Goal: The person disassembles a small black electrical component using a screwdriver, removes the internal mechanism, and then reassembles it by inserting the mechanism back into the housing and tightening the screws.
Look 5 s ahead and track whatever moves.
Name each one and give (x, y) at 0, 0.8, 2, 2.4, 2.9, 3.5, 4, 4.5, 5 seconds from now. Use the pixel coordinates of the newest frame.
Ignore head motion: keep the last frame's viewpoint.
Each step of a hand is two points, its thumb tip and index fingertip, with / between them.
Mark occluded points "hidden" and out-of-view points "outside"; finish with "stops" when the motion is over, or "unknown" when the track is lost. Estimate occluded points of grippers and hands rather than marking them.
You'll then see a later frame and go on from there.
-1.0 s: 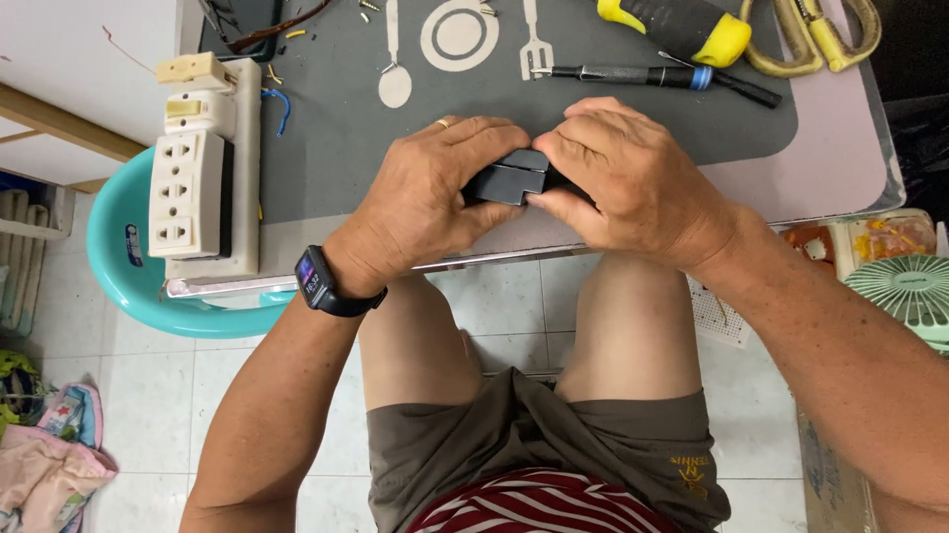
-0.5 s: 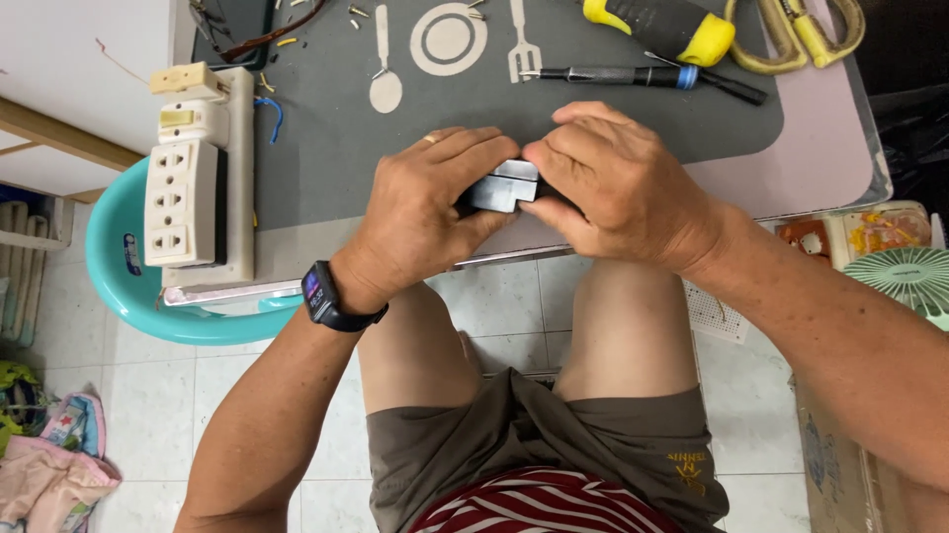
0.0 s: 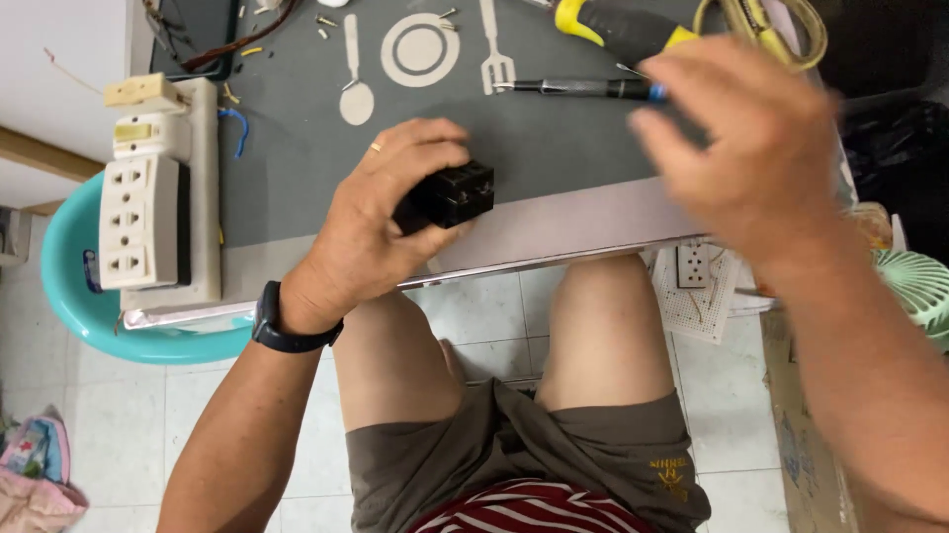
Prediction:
black breaker cover with white label: (457, 204) (401, 207) (393, 198) (390, 196) (392, 209) (396, 214) (431, 163) (422, 169) (427, 154)
black breaker base with mechanism: (457, 181) (398, 185) (387, 176) (383, 175) (386, 185) (389, 188) (412, 137) stops
small black screwdriver: (716, 100) (753, 94) (422, 222) (471, 194) (501, 170) (442, 223) (505, 117) (502, 133) (479, 110)
left hand: (470, 213)/(468, 165) (417, 214)/(409, 166) (428, 210)/(400, 149) (423, 207)/(392, 151) (425, 229)/(401, 165) (423, 245)/(406, 167) (438, 207)/(410, 105) (424, 213)/(390, 124) (393, 195)/(395, 139)
right hand: (635, 111)/(641, 77) (745, 103)/(757, 85) (456, 226)/(443, 208) (488, 218)/(482, 171) (468, 200)/(471, 162) (411, 209)/(426, 173) (463, 126)/(464, 121) (460, 143)/(445, 104) (460, 122)/(458, 136)

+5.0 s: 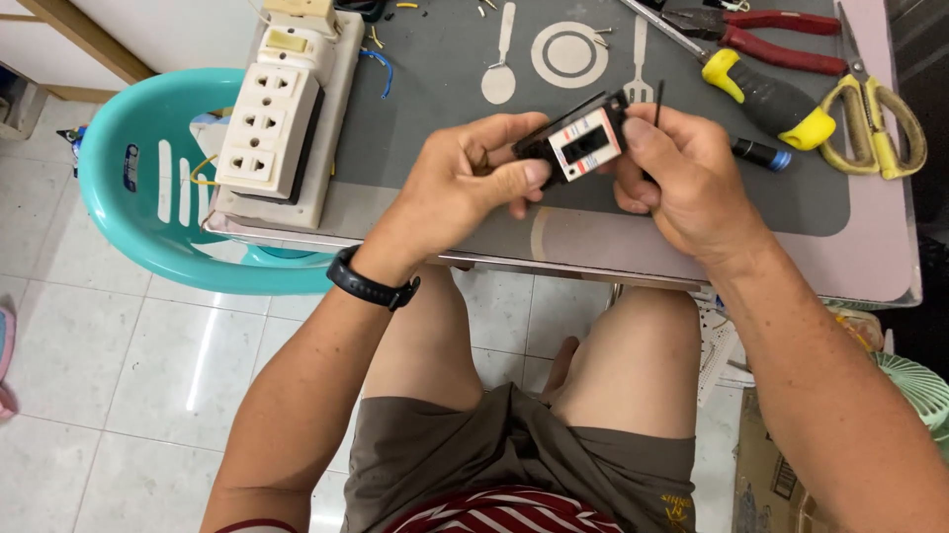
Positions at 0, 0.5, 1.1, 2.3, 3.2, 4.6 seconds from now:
black breaker cover with white label: (580, 145) (574, 153) (591, 151) (474, 111) stops
black breaker base with mechanism: (566, 121) (571, 179) (592, 184) (575, 173) stops
small black screwdriver: (655, 118) (637, 126) (642, 172) (692, 191) (700, 133) (670, 197)
left hand: (544, 173)/(549, 122) (537, 152)/(555, 154) (579, 175)/(612, 109) (546, 192)/(571, 129) (554, 194)/(567, 136) (546, 198)/(567, 127)
right hand: (627, 125)/(608, 138) (611, 149)/(611, 196) (605, 203)/(605, 179) (635, 178)/(633, 148) (649, 121)/(635, 103) (641, 192)/(620, 169)

